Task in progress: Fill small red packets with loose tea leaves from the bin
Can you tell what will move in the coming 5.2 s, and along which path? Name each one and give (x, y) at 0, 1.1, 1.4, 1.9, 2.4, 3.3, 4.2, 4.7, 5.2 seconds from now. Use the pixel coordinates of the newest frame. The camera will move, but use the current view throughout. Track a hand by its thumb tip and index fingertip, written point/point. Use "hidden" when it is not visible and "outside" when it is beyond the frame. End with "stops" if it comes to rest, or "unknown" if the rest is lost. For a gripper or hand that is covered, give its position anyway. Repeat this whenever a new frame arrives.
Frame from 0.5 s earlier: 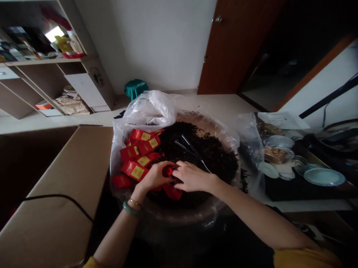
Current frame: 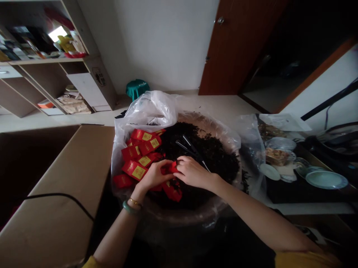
red tea packet with yellow label: (171, 169) (171, 172) (173, 170) (170, 175) (168, 175) (170, 179) (165, 175) (166, 176) (168, 170)
black handheld heat sealer with white cord: (190, 149) (190, 149) (190, 149) (190, 149) (186, 147) (178, 165) (179, 153) (176, 164) (177, 161)
left hand: (175, 175)/(174, 165) (173, 167)/(171, 166) (170, 163)/(165, 166) (176, 170)/(175, 168) (175, 169)/(175, 168) (177, 173)/(175, 173) (173, 170)/(170, 171) (174, 172)/(172, 170) (175, 169)/(174, 168)
right hand: (173, 175)/(175, 172) (174, 168)/(175, 170) (172, 163)/(174, 159) (175, 157)/(173, 157) (188, 153)/(190, 143) (182, 159)/(175, 159) (180, 159)/(179, 153) (176, 171)/(173, 161) (177, 168)/(175, 157)

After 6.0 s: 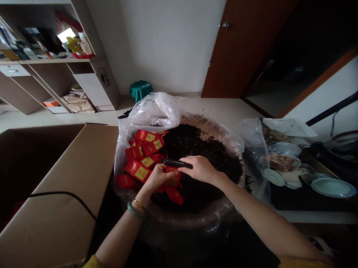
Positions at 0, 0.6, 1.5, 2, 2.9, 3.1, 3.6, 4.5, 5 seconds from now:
red tea packet with yellow label: (172, 176) (173, 176) (171, 177) (173, 176) (149, 153) stops
red tea packet with yellow label: (175, 196) (175, 196) (175, 196) (175, 196) (170, 184) (171, 183) (173, 186) (175, 174) (178, 164)
black handheld heat sealer with white cord: (179, 164) (179, 163) (180, 159) (193, 149) (194, 152) stops
left hand: (180, 173)/(179, 171) (178, 169)/(177, 167) (179, 170)/(176, 167) (174, 163)/(173, 167) (139, 148)/(137, 142) (146, 151)/(136, 141) (169, 176)/(173, 177) (174, 167)/(177, 165) (172, 166)/(173, 161)
right hand: (179, 168)/(176, 162) (179, 167)/(176, 162) (179, 165)/(178, 157) (189, 152)/(191, 145) (171, 194)/(170, 173) (173, 191)/(172, 172) (178, 179)/(174, 179) (181, 164)/(182, 166) (179, 166)/(179, 167)

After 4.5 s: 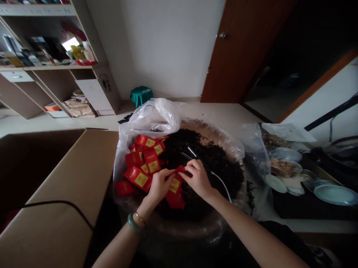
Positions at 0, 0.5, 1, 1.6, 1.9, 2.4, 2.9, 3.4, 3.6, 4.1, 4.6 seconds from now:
red tea packet with yellow label: (176, 181) (179, 171) (176, 176) (181, 174) (182, 178) (177, 178) (165, 165) (165, 166) (167, 167) (171, 171) (173, 173)
left hand: (174, 174)/(178, 171) (173, 172)/(174, 167) (162, 165)/(166, 171) (176, 180)/(179, 165) (176, 183)/(179, 168) (176, 182)/(179, 169) (166, 170)/(164, 159) (166, 172)/(163, 159) (167, 173)/(166, 161) (172, 176)/(172, 163) (174, 178)/(173, 163)
right hand: (181, 170)/(182, 173) (179, 172)/(179, 173) (174, 183)/(169, 178) (178, 172)/(171, 172) (180, 169)/(171, 177) (183, 166)/(169, 182) (195, 202)/(181, 171) (182, 191)/(169, 175) (185, 189)/(175, 180) (188, 164)/(187, 158) (182, 170)/(177, 165)

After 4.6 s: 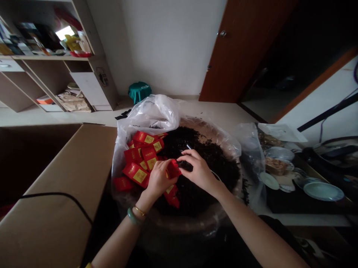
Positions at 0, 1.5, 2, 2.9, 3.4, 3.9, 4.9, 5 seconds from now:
red tea packet with yellow label: (173, 170) (173, 168) (168, 167) (169, 167) (172, 171) (171, 173) (175, 179) (175, 181)
left hand: (173, 175)/(173, 160) (173, 173)/(173, 161) (171, 171)/(170, 159) (173, 170)/(172, 159) (176, 174)/(173, 159) (175, 174)/(174, 160) (178, 181)/(173, 178) (178, 182)/(174, 180)
right hand: (182, 166)/(177, 161) (184, 171)/(178, 161) (186, 188)/(178, 181) (190, 161)/(184, 160) (180, 173)/(176, 168) (176, 174)/(170, 169) (182, 178)/(180, 178) (182, 178)/(180, 178)

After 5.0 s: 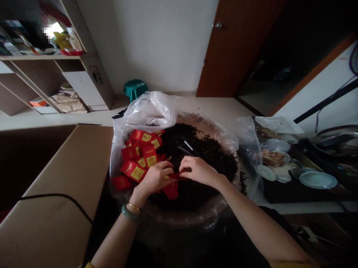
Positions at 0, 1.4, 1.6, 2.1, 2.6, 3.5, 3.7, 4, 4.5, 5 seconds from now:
red tea packet with yellow label: (173, 177) (178, 168) (179, 167) (182, 178) (177, 172) (175, 170) (173, 168) (175, 171) (175, 177) (173, 178)
left hand: (176, 178)/(172, 176) (179, 180)/(177, 174) (180, 181)/(177, 172) (183, 193)/(179, 177) (177, 179)/(175, 165) (178, 177)/(172, 165) (179, 175)/(171, 163) (182, 176)/(175, 167) (175, 166)/(175, 170) (173, 164)/(171, 169)
right hand: (180, 174)/(178, 175) (185, 167)/(187, 166) (189, 161)/(189, 160) (192, 177)/(181, 175) (189, 164)/(185, 163) (189, 163)/(191, 163) (188, 163)/(186, 154) (178, 169)/(178, 169) (179, 171)/(185, 177) (176, 166)/(177, 166)

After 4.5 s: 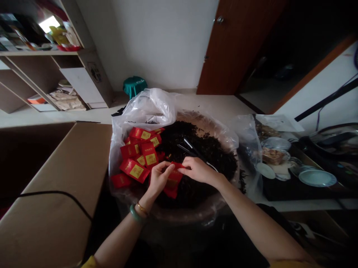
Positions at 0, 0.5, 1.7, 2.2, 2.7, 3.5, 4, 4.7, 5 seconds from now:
red tea packet with yellow label: (174, 175) (172, 176) (172, 173) (170, 170) (170, 174) (170, 176) (168, 180) (166, 172) (168, 173)
black handheld heat sealer with white cord: (191, 150) (191, 150) (189, 148) (186, 147) (175, 162) (177, 162) (176, 163) (186, 149) (182, 151)
left hand: (174, 164)/(174, 168) (172, 162)/(170, 167) (182, 176)/(177, 171) (179, 172)/(175, 167) (179, 172)/(176, 166) (177, 168)/(174, 162) (171, 162)/(171, 160) (166, 158)/(167, 163) (168, 158)/(167, 167)
right hand: (178, 169)/(184, 175) (175, 164)/(177, 164) (189, 154)/(191, 142) (187, 155)/(185, 146) (179, 166)/(174, 160) (182, 166)/(176, 161) (179, 167)/(175, 161) (188, 153)/(187, 146) (174, 160)/(173, 157)

